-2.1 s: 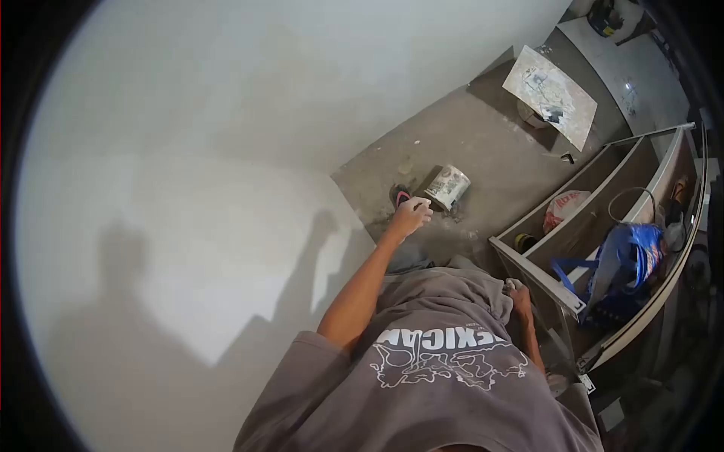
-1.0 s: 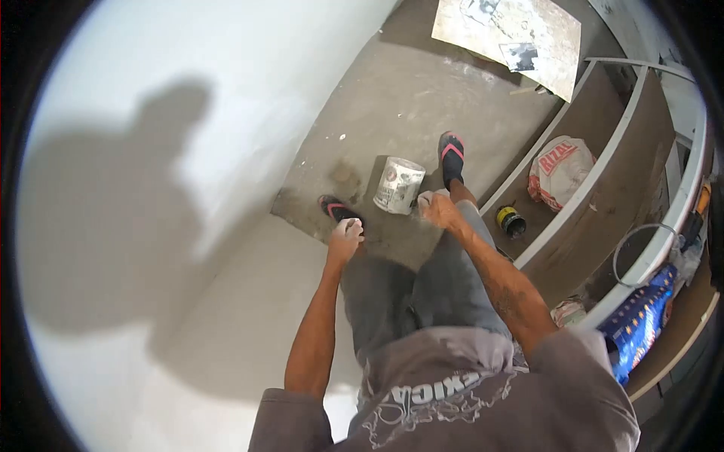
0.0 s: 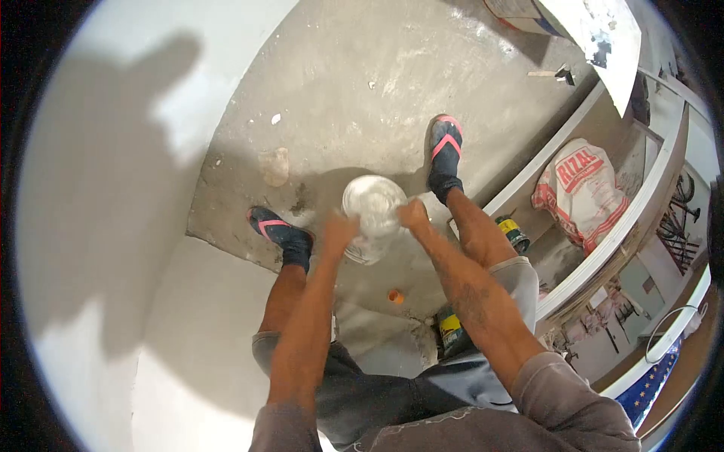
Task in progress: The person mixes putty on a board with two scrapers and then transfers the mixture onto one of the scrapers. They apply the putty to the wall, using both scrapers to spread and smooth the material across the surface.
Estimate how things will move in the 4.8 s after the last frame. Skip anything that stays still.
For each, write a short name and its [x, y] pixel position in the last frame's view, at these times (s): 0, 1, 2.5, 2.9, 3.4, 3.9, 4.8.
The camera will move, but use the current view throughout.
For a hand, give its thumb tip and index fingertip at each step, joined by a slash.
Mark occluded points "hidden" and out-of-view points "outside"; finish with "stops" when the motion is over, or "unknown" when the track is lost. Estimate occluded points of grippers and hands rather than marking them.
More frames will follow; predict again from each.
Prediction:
small white paint can: [372, 217] [396, 234] hidden hidden hidden hidden hidden
putty mixing board: [600, 34] [600, 34] [600, 34] [600, 34] [600, 34] [612, 37] [599, 16]
left hand: [357, 217]/[339, 214] [374, 257]/[374, 229] [376, 225]/[371, 205] [382, 261]/[368, 223] [344, 241]/[326, 212] [358, 233]/[343, 211] [355, 241]/[348, 224]
right hand: [399, 212]/[406, 206] [365, 198]/[373, 184] [387, 208]/[389, 194] [521, 76]/[502, 66] [567, 45]/[548, 21] [569, 20]/outside [561, 37]/[540, 22]

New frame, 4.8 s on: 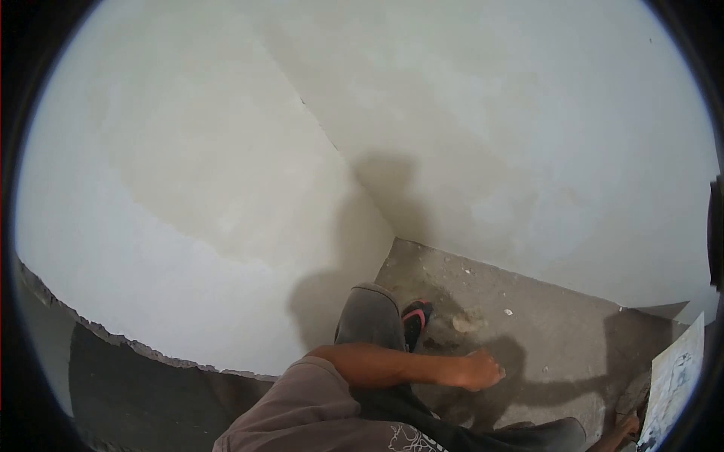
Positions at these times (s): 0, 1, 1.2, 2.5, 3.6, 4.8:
putty mixing board: hidden [635, 422] [632, 421] [632, 430] [632, 430] [628, 448]
large white bucket: [633, 401] [597, 401] [595, 400] hidden hidden hidden
left hand: [482, 380]/[495, 371] [474, 383]/[485, 376] [471, 378]/[482, 373] [466, 387]/[479, 378] [572, 373]/[572, 363] [588, 409]/[598, 381]
right hand: [641, 416]/[639, 405] outside/[583, 443] outside/[578, 447] outside outside unknown

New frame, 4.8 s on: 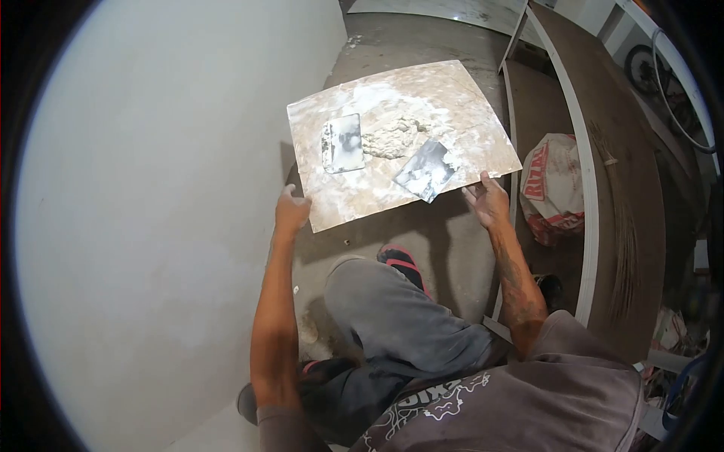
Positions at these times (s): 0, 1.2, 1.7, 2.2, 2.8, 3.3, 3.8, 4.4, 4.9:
wide putty-covered scraper: [343, 144] [315, 130] [280, 172] [218, 217] [239, 212] [228, 222] [188, 232] [198, 237] [208, 244]
dark steel scraper blade: [427, 171] [427, 166] [412, 158] [304, 176] [272, 182] [267, 189] [275, 182] [283, 181] [243, 136]
left hand: [307, 199]/[293, 186] [309, 153]/[300, 151] [229, 172]/[245, 167] [191, 256]/[183, 238] [224, 263]/[206, 224] [223, 282]/[199, 232] [167, 272]/[173, 246] [159, 267]/[129, 252] [170, 277]/[178, 245]
right hand: [485, 170]/[474, 170] [442, 170]/[438, 174] [437, 167]/[421, 162] [313, 186]/[307, 179] [267, 185]/[264, 182] [266, 183]/[260, 178] [275, 181]/[266, 167] [271, 187]/[263, 168] [221, 188]/[213, 159]

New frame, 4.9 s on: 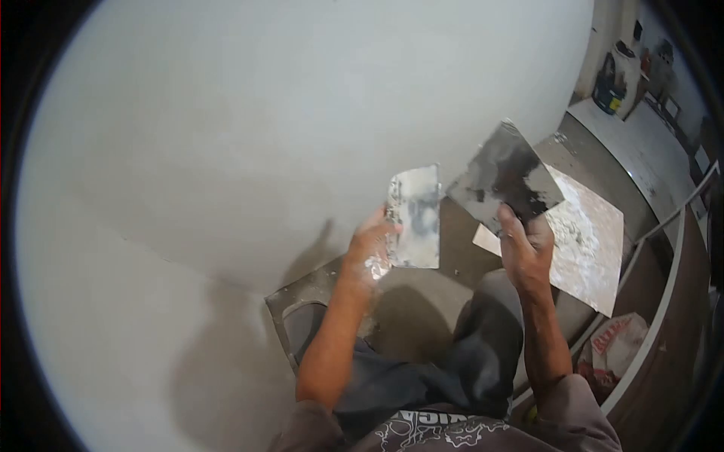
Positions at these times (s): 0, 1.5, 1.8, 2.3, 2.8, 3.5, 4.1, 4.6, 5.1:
wide putty-covered scraper: [414, 217] [412, 224] [408, 232] [351, 214] [350, 233] [367, 232] [372, 235] [377, 239] [384, 239]
dark steel scraper blade: [506, 181] [464, 212] [448, 220] [445, 246] [584, 265] [572, 253] [571, 252] [568, 260] [561, 255]
left hand: [398, 223]/[406, 204] [398, 215]/[402, 208] [399, 219]/[405, 210] [332, 213]/[337, 205] [333, 228]/[346, 224] [352, 220]/[364, 221] [356, 223]/[367, 224] [365, 227]/[373, 224] [372, 231]/[378, 221]
right hand: [504, 215]/[503, 192] [477, 184]/[468, 196] [451, 197]/[449, 202] [442, 234]/[447, 233] [588, 269]/[588, 254] [574, 272]/[573, 259] [574, 266]/[573, 260] [571, 268]/[571, 265] [566, 267]/[565, 263]

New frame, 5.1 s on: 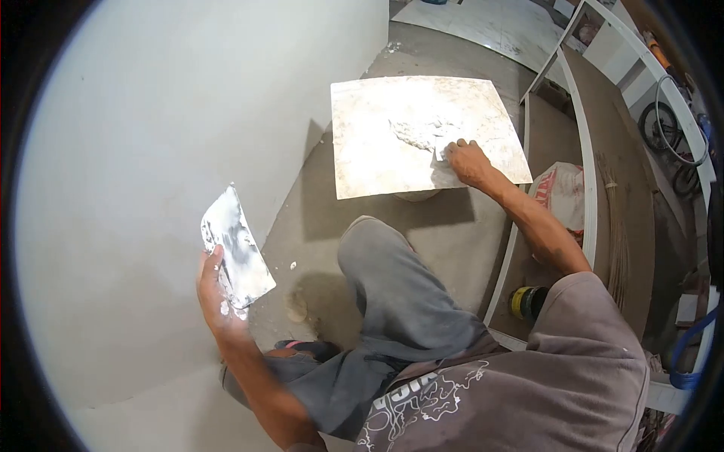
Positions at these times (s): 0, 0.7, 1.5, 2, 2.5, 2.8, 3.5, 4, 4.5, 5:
wide putty-covered scraper: [236, 249] [246, 247] [249, 247] [249, 249] [253, 244] stops
dark steel scraper blade: [445, 150] [441, 155] [430, 159] [436, 152] [454, 143] [453, 155] [452, 164] [452, 167] [451, 166] [456, 156]
left hand: [216, 249]/[222, 234] [224, 244]/[231, 233] [227, 243]/[235, 233] [228, 243]/[236, 233] [230, 242]/[239, 235] [233, 240]/[241, 232] stops
right hand: [458, 158]/[454, 155] [452, 166]/[448, 161] [450, 172]/[435, 162] [464, 163]/[449, 155] [468, 153]/[456, 141] [472, 163]/[461, 154] [465, 177]/[454, 160] [468, 181]/[459, 170] [469, 183]/[454, 171] [476, 174]/[458, 158]

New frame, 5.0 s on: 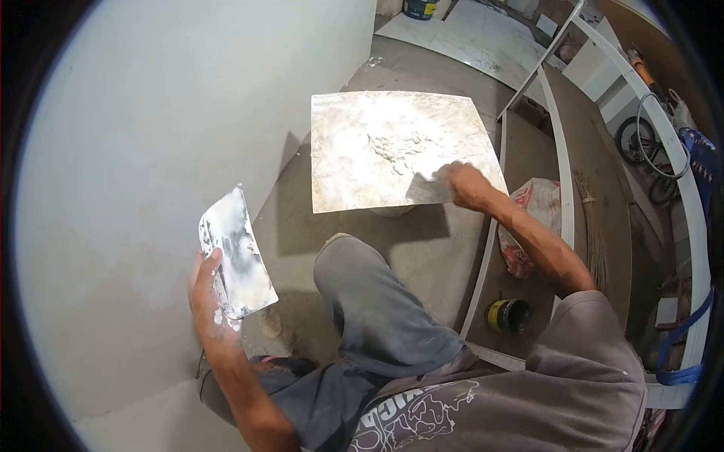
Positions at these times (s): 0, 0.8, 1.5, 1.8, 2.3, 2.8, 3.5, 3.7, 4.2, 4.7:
dark steel scraper blade: [436, 172] [446, 164] [435, 167] [416, 182] [421, 174] [416, 160] [406, 157] [402, 169] [416, 158] [417, 168]
right hand: [455, 189]/[437, 173] [456, 183]/[441, 166] [451, 189]/[435, 172] [431, 195]/[417, 182] [444, 188]/[427, 179] [429, 174]/[415, 162] [421, 175]/[412, 165] [428, 187]/[419, 184] [434, 171]/[419, 160] [433, 181]/[420, 174]

